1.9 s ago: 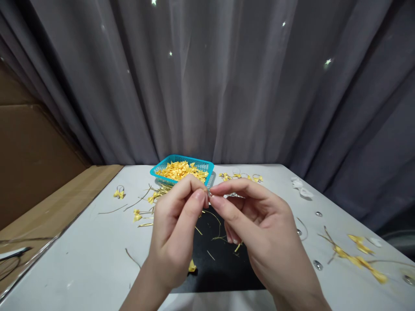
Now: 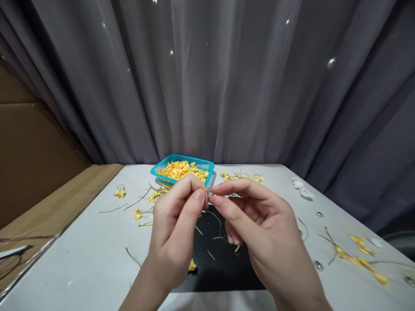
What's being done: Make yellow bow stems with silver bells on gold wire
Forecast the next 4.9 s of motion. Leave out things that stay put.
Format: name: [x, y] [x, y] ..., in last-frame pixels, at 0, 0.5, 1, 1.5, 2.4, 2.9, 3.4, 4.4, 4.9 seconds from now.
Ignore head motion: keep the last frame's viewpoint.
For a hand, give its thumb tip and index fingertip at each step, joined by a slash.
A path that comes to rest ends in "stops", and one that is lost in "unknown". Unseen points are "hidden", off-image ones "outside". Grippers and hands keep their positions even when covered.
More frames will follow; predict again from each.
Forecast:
yellow bow with silver bell on gold wire: [192, 265] [192, 265] [192, 266] [192, 265] [192, 266] [192, 266] [182, 276] stops
left hand: [200, 187]/[202, 217] [202, 187]/[204, 216] [203, 188]/[209, 217] [200, 189]/[202, 218] [200, 188]/[202, 217] [201, 188]/[204, 217] [184, 180]/[177, 194] [202, 221]/[200, 232] [194, 219]/[196, 227]
right hand: [213, 195]/[214, 195] [211, 194]/[212, 195] [213, 197]/[214, 197] [214, 195]/[213, 195] [213, 196]/[214, 196] [212, 197]/[213, 197] [206, 216]/[199, 212] [215, 233]/[213, 237] [209, 246]/[206, 248]

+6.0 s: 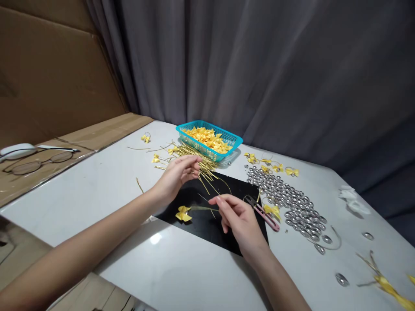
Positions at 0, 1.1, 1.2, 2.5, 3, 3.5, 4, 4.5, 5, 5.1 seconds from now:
yellow bow with silver bell on gold wire: [184, 214] [225, 222] [222, 217] [217, 221] [222, 214] [220, 213] [219, 215] [220, 219] stops
pink thread snips: [263, 215] hidden hidden [267, 211] [287, 220] [273, 224] [256, 229] [236, 224] stops
left hand: [198, 157]/[202, 160] [228, 220]/[226, 222] [225, 214]/[223, 218] [226, 221]/[233, 218] [228, 221]/[235, 207] [227, 221]/[233, 205] [226, 225]/[233, 206] [229, 230]/[234, 209] [227, 231]/[235, 212] [227, 230]/[234, 212]
right hand: [217, 196]/[209, 205] [247, 186]/[243, 187] [260, 184]/[256, 185] [271, 213]/[272, 220] [290, 213]/[290, 221] unknown

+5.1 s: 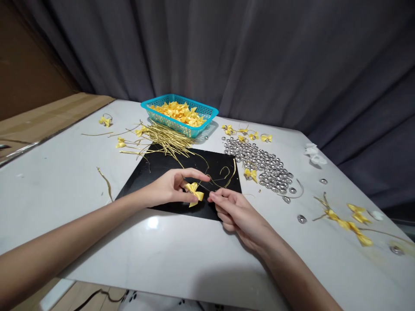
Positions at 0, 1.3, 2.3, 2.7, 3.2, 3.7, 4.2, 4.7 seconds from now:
yellow bow with silver bell on gold wire: [193, 194] [192, 194] [191, 195] [190, 195] [190, 197] [191, 195] [191, 191] [195, 184]
pink thread snips: [208, 194] [207, 198] [204, 200] [203, 200] [202, 200] [202, 198] [203, 197] [217, 187]
left hand: [200, 200]/[209, 182] [198, 201]/[210, 183] [199, 200]/[211, 183] [197, 201]/[210, 182] [198, 203]/[212, 185] [198, 203]/[213, 186] [199, 200]/[211, 178] [199, 192]/[205, 165]
right hand: [208, 191]/[217, 201] [205, 196]/[217, 205] [203, 199]/[214, 207] [202, 199]/[215, 206] [201, 199]/[213, 207] [201, 197]/[212, 206] [202, 195]/[214, 205] [214, 187]/[226, 198]

